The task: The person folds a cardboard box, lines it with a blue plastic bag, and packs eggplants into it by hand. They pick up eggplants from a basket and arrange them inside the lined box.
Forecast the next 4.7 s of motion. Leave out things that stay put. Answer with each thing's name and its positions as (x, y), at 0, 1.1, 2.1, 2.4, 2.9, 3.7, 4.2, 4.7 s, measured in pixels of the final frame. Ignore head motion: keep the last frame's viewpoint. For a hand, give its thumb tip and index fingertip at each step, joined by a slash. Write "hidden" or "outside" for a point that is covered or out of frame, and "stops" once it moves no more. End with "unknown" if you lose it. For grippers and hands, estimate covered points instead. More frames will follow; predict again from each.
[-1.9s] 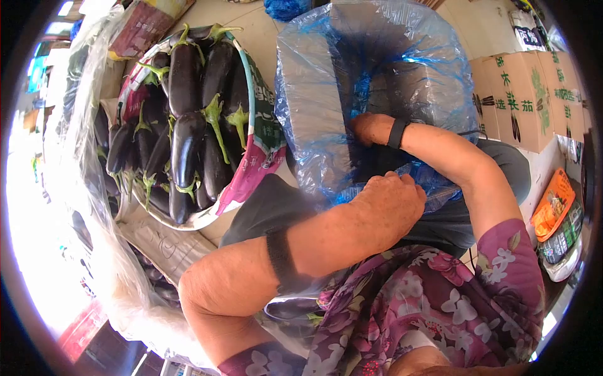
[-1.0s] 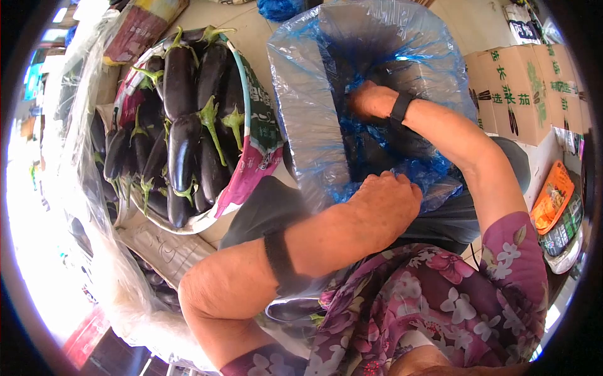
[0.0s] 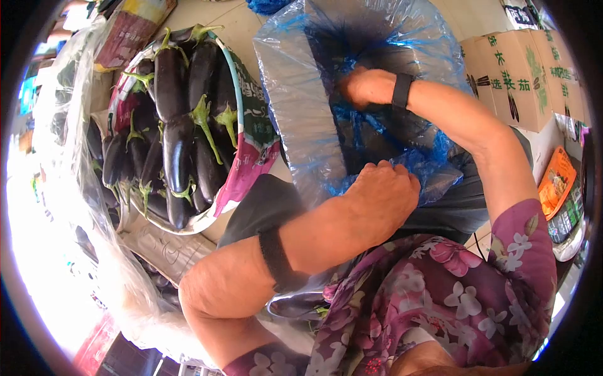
right hand: (361, 103)/(357, 99) (417, 159)/(403, 136) (405, 168)/(402, 151) (404, 167)/(398, 149) (405, 165)/(402, 148) (408, 160)/(396, 144) (403, 159)/(397, 146) (400, 158)/(395, 146)

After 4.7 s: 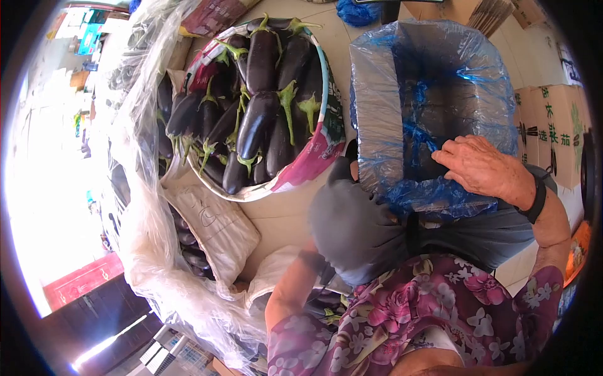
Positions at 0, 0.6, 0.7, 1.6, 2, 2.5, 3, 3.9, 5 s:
purple eggplant: (256, 125) (256, 125) (256, 125) (256, 125) (256, 125) (256, 125) (256, 125) (256, 125) (235, 126)
right hand: (451, 175)/(449, 163) (452, 179)/(443, 164) (450, 178)/(447, 167) (448, 182)/(441, 168) (447, 183)/(442, 169) (447, 183)/(442, 169) (447, 184)/(442, 171) (447, 192)/(439, 181) (446, 185)/(439, 171)

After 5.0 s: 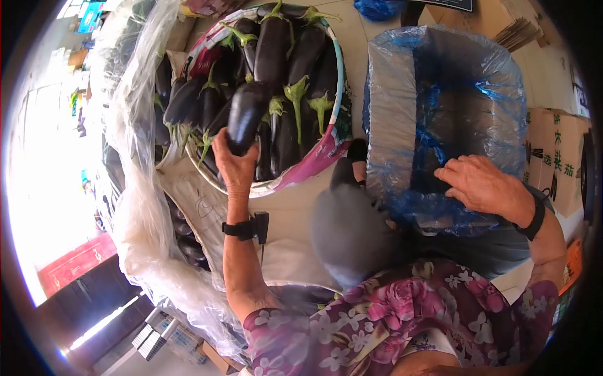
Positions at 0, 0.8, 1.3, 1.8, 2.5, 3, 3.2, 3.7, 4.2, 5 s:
purple eggplant: (245, 117) (437, 107) (486, 114) (448, 95) (410, 81) (412, 106) (413, 113) (414, 113) (420, 117) (420, 117)
purple eggplant: (272, 51) (272, 51) (272, 51) (272, 51) (272, 51) (272, 51) (272, 51) (272, 51) (275, 45) (479, 145)
left hand: (255, 144)/(229, 128) (435, 139)/(427, 120) (487, 196)/(479, 144) (483, 256)/(500, 228) (477, 264)/(500, 227) (475, 264)/(494, 229) (478, 271)/(498, 238) (302, 84)/(284, 63) (280, 60)/(256, 57) (451, 214)/(467, 142)
right hand: (452, 194)/(448, 180) (470, 154)/(452, 123) (492, 114)/(476, 128) (439, 89)/(441, 104) (395, 89)/(414, 88) (402, 126)/(415, 121) (404, 135)/(417, 129) (404, 134)/(415, 126) (419, 126)/(427, 123) (484, 115)/(460, 93)

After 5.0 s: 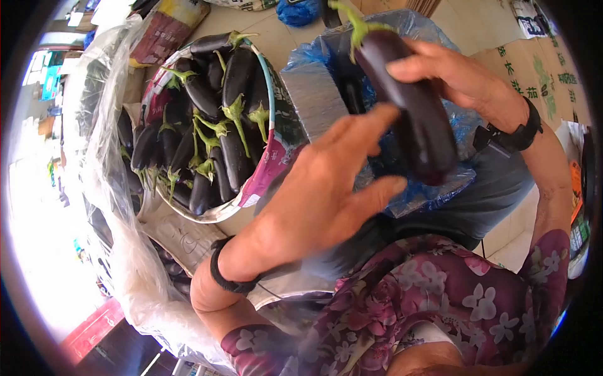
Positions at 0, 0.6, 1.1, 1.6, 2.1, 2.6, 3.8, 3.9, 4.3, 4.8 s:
purple eggplant: (407, 102) (422, 127) (405, 125) (394, 125) (402, 118) (391, 118) hidden hidden (387, 122) hidden
purple eggplant: (237, 77) (237, 77) (237, 77) (237, 77) (237, 77) (237, 77) (335, 89) (380, 103) (441, 117) (386, 139)
left hand: (391, 186)/(381, 101) (333, 199)/(330, 152) (326, 200)/(325, 154) (319, 196)/(315, 153) (210, 179)/(210, 162) (241, 165)/(222, 150) (282, 131)/(278, 59) (313, 117)/(334, 46) (266, 107)/(265, 87) (259, 152)/(259, 140)
right hand: (392, 64)/(371, 58) (412, 127)/(391, 98) (384, 119)/(395, 99) (386, 120)/(385, 92) (398, 117)/(384, 91) (387, 114)/(384, 99) (346, 18)/(322, 61) (384, 50)/(341, 70) (423, 108)/(415, 93) (369, 139)/(377, 112)

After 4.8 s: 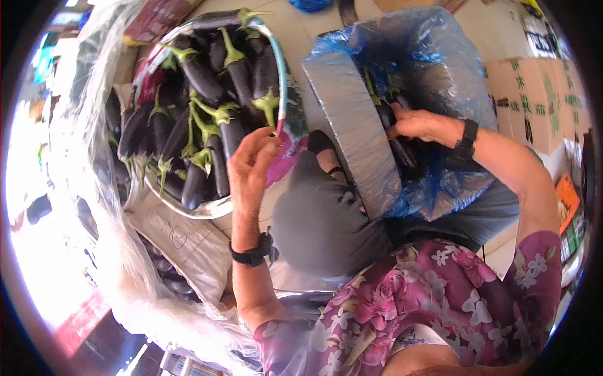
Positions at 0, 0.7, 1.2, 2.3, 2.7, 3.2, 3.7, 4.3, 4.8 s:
purple eggplant: (267, 75) (264, 73) (235, 59) (419, 91) (408, 93) stops
purple eggplant: (243, 85) (243, 85) (243, 85) (243, 85) (243, 85) (243, 85) (243, 85) (256, 71) (284, 18)
left hand: (270, 144)/(269, 130) (262, 118)/(251, 108) (230, 108)/(235, 107) (292, 130)/(295, 109) (295, 140)/(295, 123) (307, 166)/(305, 145) (243, 131)/(234, 115) (263, 76)/(234, 73) (306, 38)/outside
right hand: (384, 138)/(391, 109) (387, 143)/(391, 105) (388, 141)/(391, 106) (414, 95)/(417, 78) (399, 96)/(409, 66) (410, 101)/(412, 65) (414, 101)/(415, 65) (412, 101)/(412, 67) (423, 102)/(414, 69)

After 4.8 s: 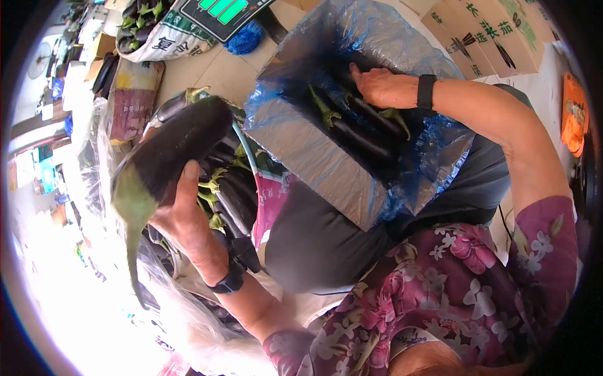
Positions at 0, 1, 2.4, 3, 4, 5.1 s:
purple eggplant: (177, 149) (342, 99) (349, 99) stops
left hand: (196, 156)/(158, 139) (350, 136)/(353, 115) (227, 233)/(217, 228) (244, 156)/(241, 144) (229, 178)/(230, 164) (251, 175)/(246, 163)
right hand: (375, 93)/(352, 65) (379, 99)/(359, 74) (371, 121)/(377, 107) (367, 138)/(358, 124) (380, 137)/(372, 122) (375, 145)/(364, 131)

